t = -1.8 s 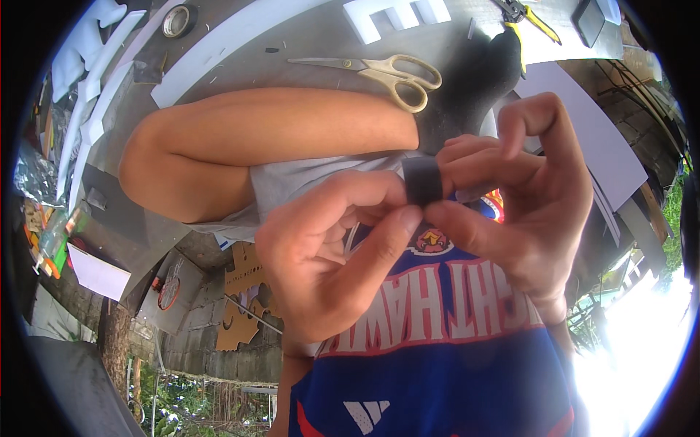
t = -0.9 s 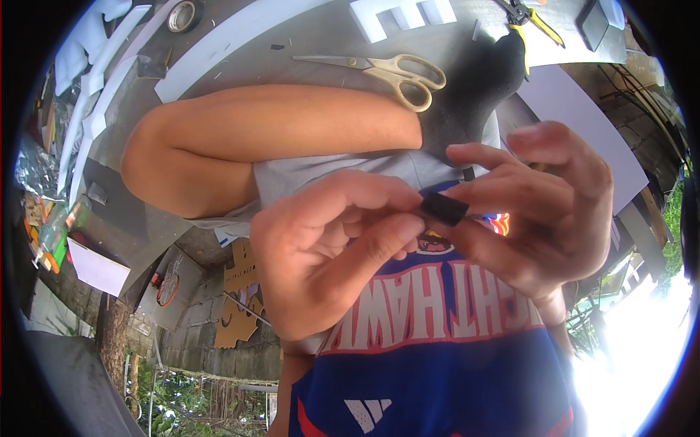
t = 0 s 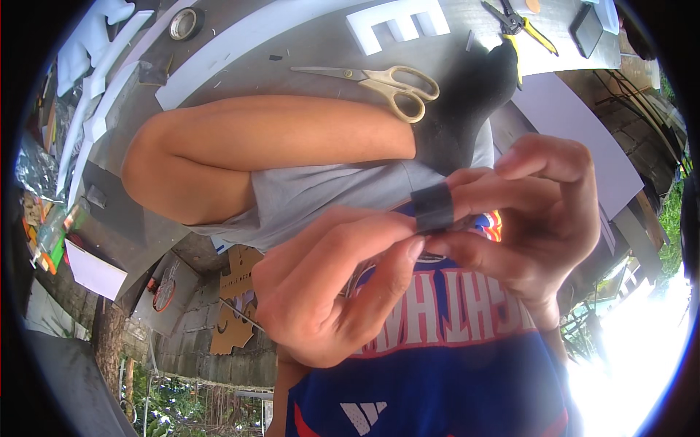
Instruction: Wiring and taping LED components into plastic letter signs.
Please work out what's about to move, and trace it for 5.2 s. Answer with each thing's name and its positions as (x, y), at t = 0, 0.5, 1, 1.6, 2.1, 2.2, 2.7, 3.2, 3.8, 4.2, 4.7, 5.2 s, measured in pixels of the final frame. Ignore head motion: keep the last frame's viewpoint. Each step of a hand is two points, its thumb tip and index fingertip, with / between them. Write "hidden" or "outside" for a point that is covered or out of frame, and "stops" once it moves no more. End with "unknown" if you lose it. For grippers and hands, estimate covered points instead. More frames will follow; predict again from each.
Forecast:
piece of black electrical tape: (432, 208) (439, 210) (453, 215) (450, 217) (452, 224) (447, 217) (456, 224) (458, 214) (460, 257) (478, 258) (475, 205) (491, 184)
left hand: (406, 235)/(399, 223) (405, 236)/(406, 223) (412, 234)/(411, 217) (412, 233)/(412, 220) (410, 234)/(412, 219) (409, 233)/(412, 219) (410, 232)/(408, 216) (419, 240)/(415, 224) (421, 246)/(420, 234) (446, 244)/(435, 218) (442, 239)/(438, 203) (457, 219)/(456, 188)
right hand: (437, 253)/(476, 187) (446, 243)/(512, 130) (457, 241)/(539, 122) (450, 253)/(477, 183) (439, 251)/(451, 219) (439, 249)/(451, 221) (447, 245)/(457, 213) (468, 232)/(452, 214) (468, 247)/(458, 222) (485, 229)/(468, 224) (481, 232)/(475, 208) (495, 205)/(481, 197)

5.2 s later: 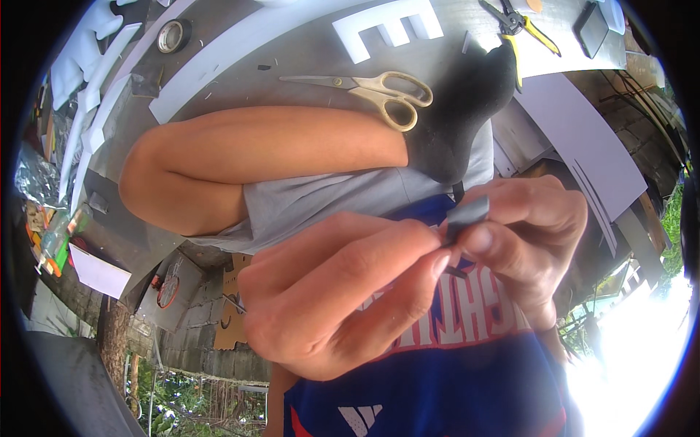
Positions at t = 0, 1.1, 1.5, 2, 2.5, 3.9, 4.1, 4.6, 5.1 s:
piece of black electrical tape: (466, 217) (448, 244) (437, 237) (441, 234) (430, 234) (460, 214) (459, 215) (465, 211) (452, 217)
left hand: (430, 249)/(427, 222) (420, 267)/(411, 244) (413, 270)/(405, 253) (407, 259)/(401, 244) (422, 259)/(406, 233) (439, 248)/(432, 219) (430, 242)/(428, 223) (430, 240)/(432, 223) (426, 223)/(427, 215)
right hand: (464, 243)/(456, 227) (442, 261)/(449, 221) (451, 237)/(440, 199) (448, 274)/(467, 208) (439, 278)/(449, 256) (458, 257)/(498, 207) (454, 247)/(495, 139) (456, 242)/(462, 227) (442, 268)/(448, 213)

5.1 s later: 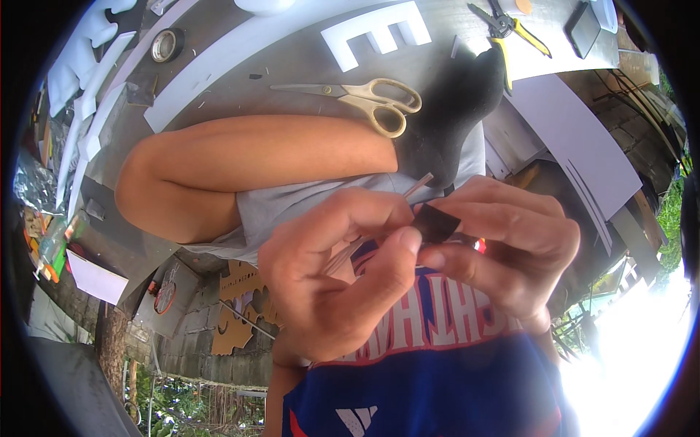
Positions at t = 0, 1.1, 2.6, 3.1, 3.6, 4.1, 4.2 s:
piece of black electrical tape: (435, 224) hidden (460, 264) (457, 241) (448, 246) (426, 248) (432, 255)
white LED disc with wires: (413, 189) hidden (384, 289) (404, 284) (376, 291) (369, 277) (384, 269)
left hand: (409, 230)/(411, 223) (416, 243)/(415, 217) (430, 262)/(425, 247) (445, 278)/(422, 261) (431, 261)/(420, 245) (409, 260)/(405, 231) (426, 267)/(412, 218)
right hand: (427, 274)/(432, 220) (447, 272)/(447, 225) (445, 271)/(465, 244) (457, 243)/(477, 226) (445, 279)/(440, 243) (445, 267)/(443, 241) (455, 260)/(448, 239)

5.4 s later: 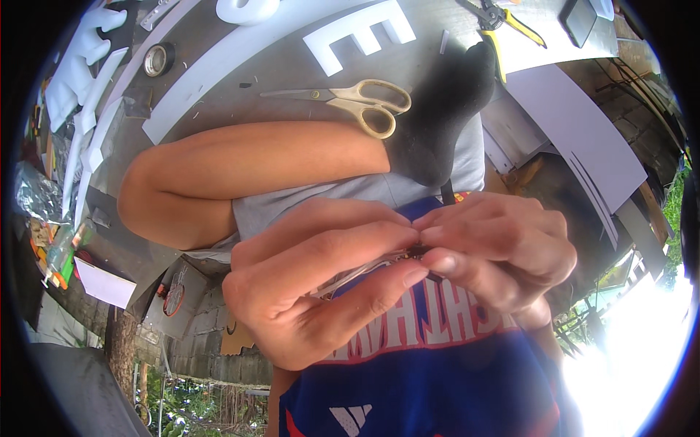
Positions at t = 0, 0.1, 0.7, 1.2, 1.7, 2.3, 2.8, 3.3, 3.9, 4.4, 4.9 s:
piece of black electrical tape: (417, 251) (422, 250) (382, 238) (341, 227) (267, 252) hidden hidden hidden hidden hidden hidden
white LED disc with wires: (366, 269) (350, 270) (369, 264) (390, 257) (370, 314) (348, 337) (330, 333) (312, 262) (304, 123) (228, 47) (210, 64)
left hand: (415, 264)/(397, 225) (415, 263)/(397, 228) (385, 233)/(376, 214) (315, 222)/(311, 210) (258, 264)/(255, 224) (262, 289)/(239, 273) (243, 295)/(216, 267) (240, 256)/(221, 248) (266, 183)/(212, 111) (222, 71)/(207, 45) (187, 94)/(201, 91)
right hand: (418, 258)/(433, 239) (419, 265)/(433, 239) (423, 242)/(429, 225) (380, 307)/(394, 157) (385, 333)/(395, 270) (361, 375)/(373, 282) (345, 385)/(371, 285) (337, 303)/(354, 228) (320, 155)/(321, 81) (233, 64)/(242, 9) (202, 56)/(231, 16)

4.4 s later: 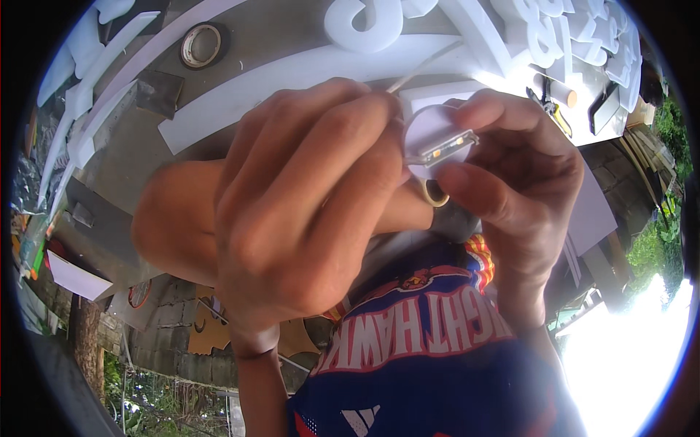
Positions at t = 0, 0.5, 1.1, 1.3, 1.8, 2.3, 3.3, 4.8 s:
white LED disc with wires: (437, 143) (386, 133) (415, 186) (366, 145) (314, 57) (333, 54) hidden hidden
small white cylinder with tan top: (563, 95) (563, 95) (563, 95) (563, 95) (570, 95) (358, 82) (345, 54) hidden
left hand: (403, 155)/(406, 116) (348, 162)/(347, 151) (389, 191)/(378, 197) (348, 148)/(339, 155) (300, 53)/(291, 57) (318, 50)/(291, 50) (306, 63)/(299, 57) (284, 53)/(292, 8)
right hand: (453, 183)/(462, 100) (401, 133)/(397, 58) (429, 194)/(443, 153) (486, 150)/(499, 130) (562, 86)/(579, 81) (371, 103)/(372, 74) (351, 74)/(357, 35) (329, 64)/(369, 10)

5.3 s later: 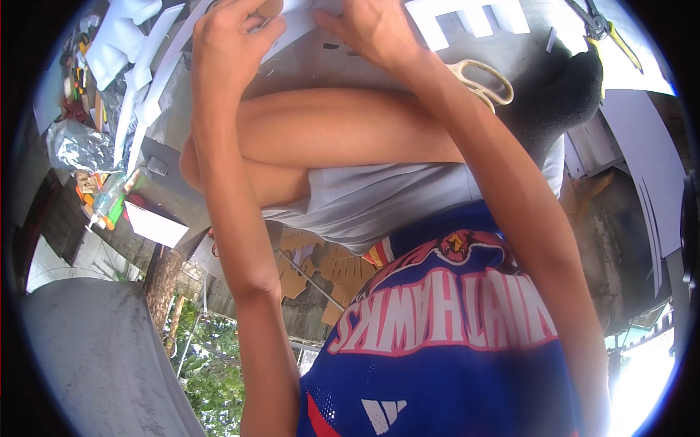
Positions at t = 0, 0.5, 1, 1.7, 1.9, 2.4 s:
small white cylinder with tan top: (273, 5) (283, 3) (290, 3) outside (264, 5) (353, 32)
left hand: (279, 16)/outside (278, 11)/outside (286, 13)/outside (294, 4)/outside (274, 8)/outside (339, 44)/(305, 0)
right hand: (319, 5)/outside (316, 5)/outside (310, 7)/outside (349, 42)/outside (338, 86)/(342, 54) (325, 86)/(328, 30)

